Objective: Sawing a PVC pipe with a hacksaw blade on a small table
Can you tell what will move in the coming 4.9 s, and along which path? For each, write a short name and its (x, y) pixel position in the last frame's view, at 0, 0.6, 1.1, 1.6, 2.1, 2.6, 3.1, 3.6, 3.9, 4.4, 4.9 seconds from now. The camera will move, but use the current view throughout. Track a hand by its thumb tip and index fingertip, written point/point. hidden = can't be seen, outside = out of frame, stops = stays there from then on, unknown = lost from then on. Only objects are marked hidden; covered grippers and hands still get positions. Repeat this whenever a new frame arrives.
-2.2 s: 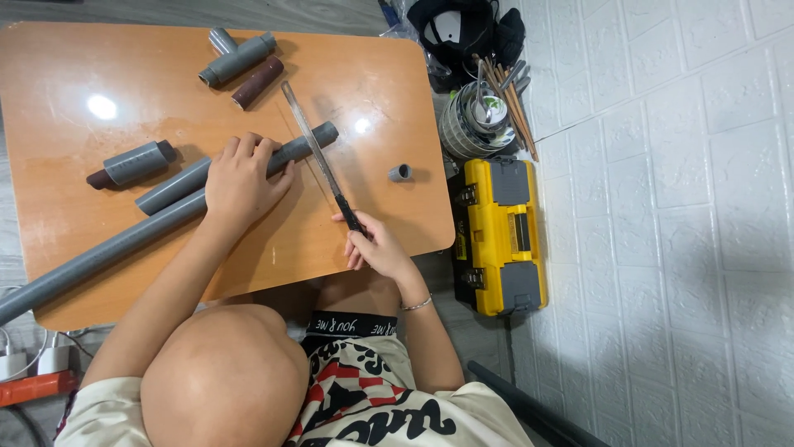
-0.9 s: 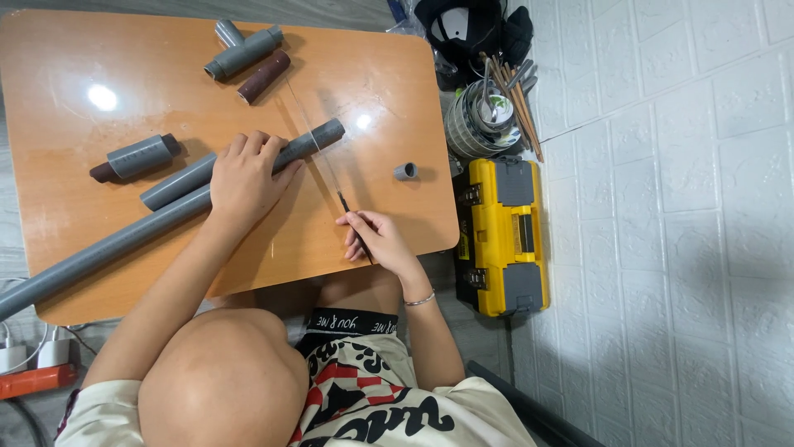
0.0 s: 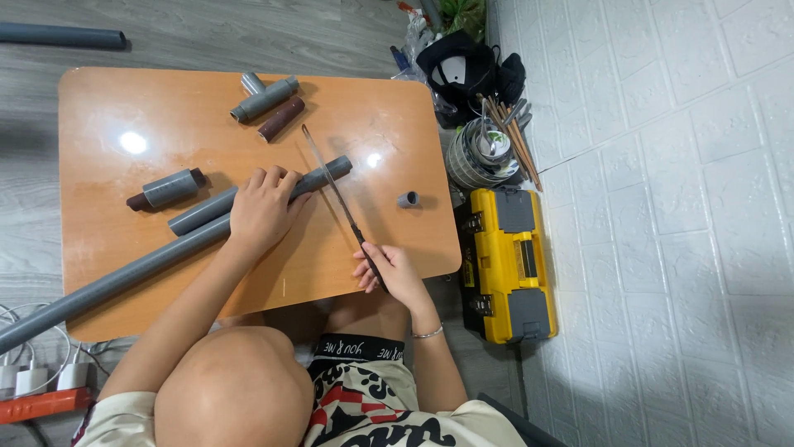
hacksaw blade with black handle: (342, 205) (347, 217) (343, 211) (344, 217) (333, 194) (348, 225) (355, 227) (340, 201) (350, 226) (359, 238) (347, 223)
long gray PVC pipe: (180, 250) (171, 254) (169, 253) (164, 257) (164, 263) (171, 255) (169, 259) (173, 261) stops
right hand: (367, 245)/(358, 258) (371, 259)/(365, 275) (361, 252)/(367, 270) (364, 265)/(377, 275) (353, 238)/(361, 256) (363, 267)/(370, 286) (374, 269)/(377, 289) (358, 244)/(364, 264) (363, 268)/(369, 288) (377, 282)/(382, 299) (358, 260)/(363, 279)

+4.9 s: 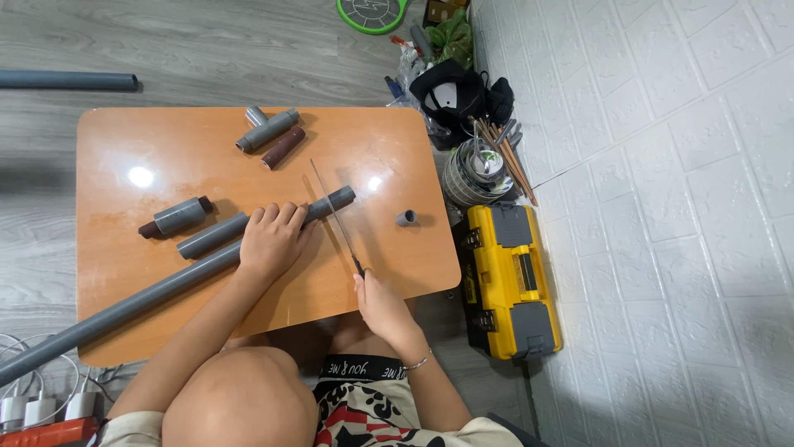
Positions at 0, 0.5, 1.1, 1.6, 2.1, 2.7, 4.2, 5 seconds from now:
hacksaw blade with black handle: (346, 238) (348, 233) (350, 237) (346, 235) (356, 251) (351, 242) (341, 225) (339, 221)
right hand: (357, 274)/(363, 293) (364, 268)/(358, 284) (370, 267)/(353, 275) (365, 273)/(353, 280) (375, 287)/(366, 301) (370, 276)/(360, 284) (352, 258)/(359, 271) (364, 265)/(352, 269)

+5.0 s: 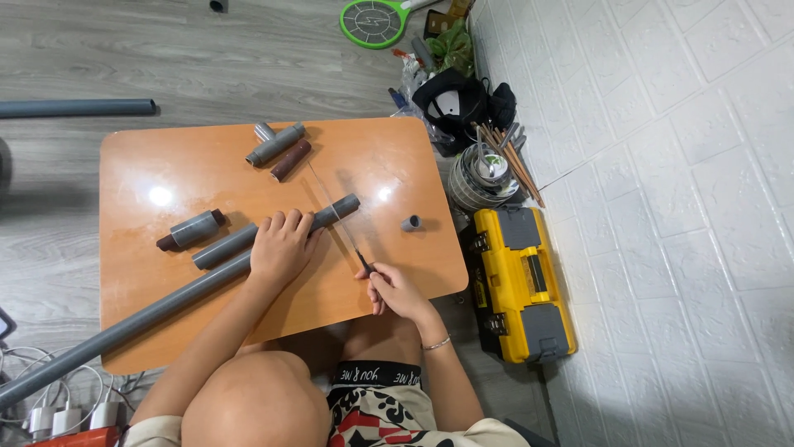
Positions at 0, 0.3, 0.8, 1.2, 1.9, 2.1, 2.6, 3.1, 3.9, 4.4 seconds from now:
hacksaw blade with black handle: (347, 231) (350, 234) (348, 230) (351, 242) (355, 253) (354, 250) (352, 233) (351, 235) (358, 249) (365, 259)
right hand: (374, 273)/(362, 277) (372, 270)/(361, 277) (370, 270)/(362, 279) (372, 278)/(368, 291) (373, 290)/(368, 304) (374, 289)/(370, 303) (371, 271)/(376, 289) (366, 271)/(377, 288) (372, 287)/(385, 299) (380, 292)/(392, 308)

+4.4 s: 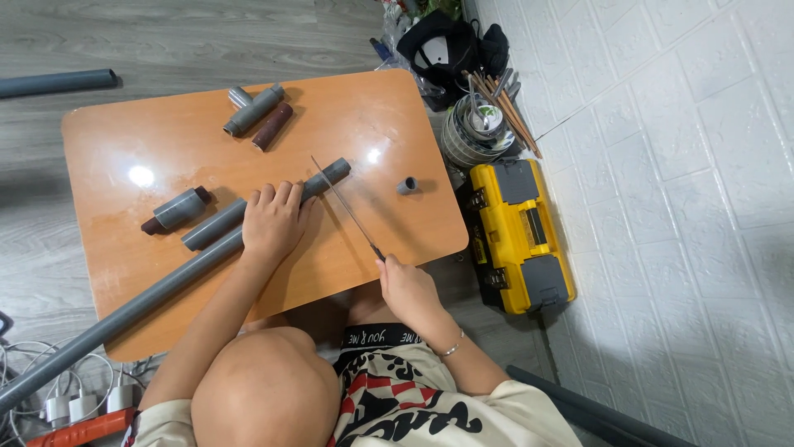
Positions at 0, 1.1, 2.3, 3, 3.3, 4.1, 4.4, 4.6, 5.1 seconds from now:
hacksaw blade with black handle: (360, 228) (368, 248) (370, 252) (369, 253) (366, 254) (367, 250) (368, 250) (367, 252) (357, 210)
right hand: (377, 262)/(391, 276) (386, 285)/(395, 303) (388, 288)/(394, 307) (386, 288)/(390, 312) (380, 289)/(383, 309) (383, 283)/(388, 301) (381, 283)/(386, 300) (380, 285)/(384, 301) (372, 247)/(374, 256)

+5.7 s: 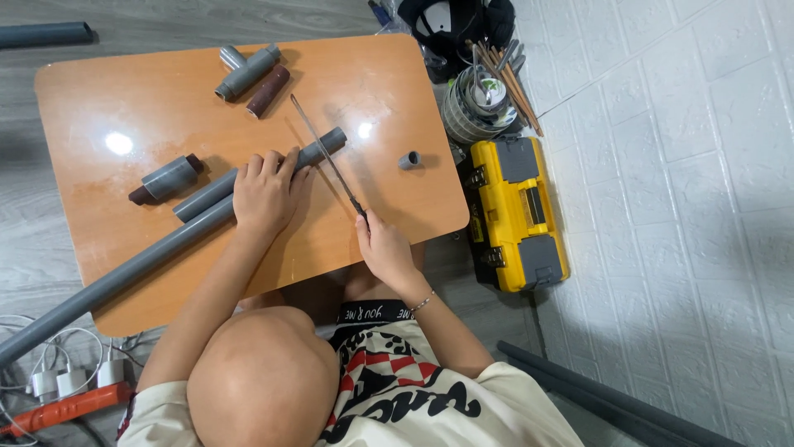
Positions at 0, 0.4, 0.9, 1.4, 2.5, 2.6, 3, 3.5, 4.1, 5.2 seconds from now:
hacksaw blade with black handle: (341, 180) (331, 164) (330, 161) (334, 166) (332, 168) (336, 175) (333, 172) (330, 170) (339, 180) (328, 163)
right hand: (358, 218)/(364, 229) (349, 202)/(355, 214) (349, 199)/(354, 213) (350, 199)/(357, 213) (350, 205)/(355, 215) (353, 211)/(359, 217) (349, 206)/(355, 213) (344, 202)/(351, 212) (354, 215)/(360, 224) (343, 198)/(348, 205)

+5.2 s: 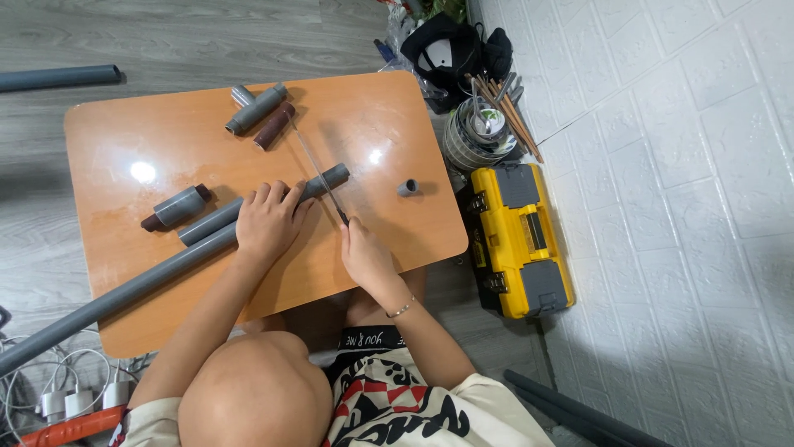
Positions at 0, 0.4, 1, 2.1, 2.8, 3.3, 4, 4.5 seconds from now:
hacksaw blade with black handle: (331, 194) (337, 205) (333, 198) (341, 219) (341, 219) (331, 197) (342, 216) (348, 213)
right hand: (344, 227)/(350, 233) (349, 240)/(356, 250) (346, 232)/(353, 241) (350, 249)/(358, 256) (352, 251)/(361, 264) (346, 232)/(351, 247) (355, 251)/(361, 259) (366, 248)/(357, 253)

